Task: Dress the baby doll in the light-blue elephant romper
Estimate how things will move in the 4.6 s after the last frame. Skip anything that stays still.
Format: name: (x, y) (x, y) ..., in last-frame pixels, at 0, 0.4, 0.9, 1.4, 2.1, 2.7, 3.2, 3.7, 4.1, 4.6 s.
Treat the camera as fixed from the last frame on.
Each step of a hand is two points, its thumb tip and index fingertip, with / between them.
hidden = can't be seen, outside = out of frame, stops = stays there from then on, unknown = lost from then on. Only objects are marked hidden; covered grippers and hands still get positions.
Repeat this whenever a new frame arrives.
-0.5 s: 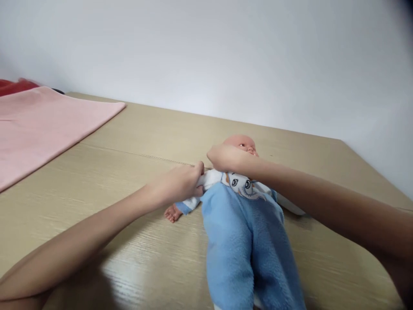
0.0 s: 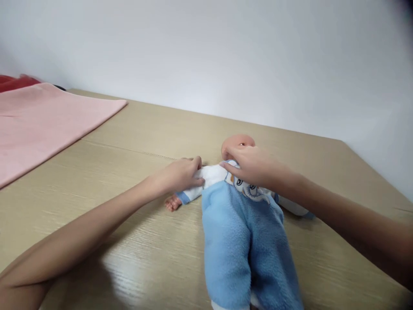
baby doll in white top: (244, 205) (244, 204) (239, 200) (234, 202) (238, 205) (246, 206) (247, 205) (240, 206) (237, 206) (237, 208)
light-blue elephant romper: (247, 232) (247, 230) (238, 224) (236, 228) (241, 229) (243, 229) (245, 229) (238, 231) stops
left hand: (203, 181)/(201, 171) (205, 205)/(208, 196) (205, 175)/(209, 175) (272, 192)/(272, 185) (291, 197)/(290, 195) (297, 204)/(292, 199) (300, 188)/(289, 188) (281, 188)/(274, 186) (276, 186)/(269, 184) (275, 191)/(265, 185)
right hand: (224, 163)/(228, 161) (266, 190)/(263, 193) (282, 201)/(281, 188) (292, 210)/(297, 193) (309, 206)/(320, 193) (276, 200)/(284, 195) (282, 201)/(283, 207) (290, 192)/(287, 195) (286, 192)/(285, 197) (277, 198)/(268, 189)

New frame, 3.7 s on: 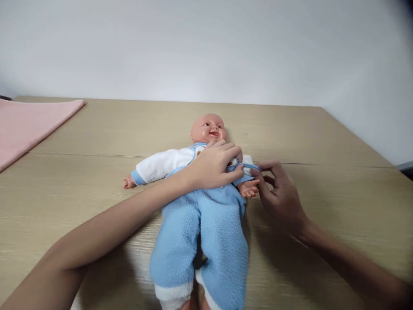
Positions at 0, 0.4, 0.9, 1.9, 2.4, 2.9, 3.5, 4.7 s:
baby doll in white top: (205, 194) (204, 194) (206, 196) (214, 193) (209, 194) (212, 191) (214, 192) (221, 190)
light-blue elephant romper: (202, 220) (202, 220) (205, 222) (209, 215) (207, 216) (211, 213) (212, 217) (225, 215)
left hand: (243, 167)/(239, 166) (240, 166)/(236, 165) (241, 172)/(233, 167) (241, 160)/(243, 155) (224, 154)/(228, 151) (197, 162)/(198, 159) (188, 178)/(178, 182) (171, 175)/(182, 170)
right hand: (251, 170)/(253, 173) (249, 171)/(253, 175) (244, 178)/(239, 170) unknown

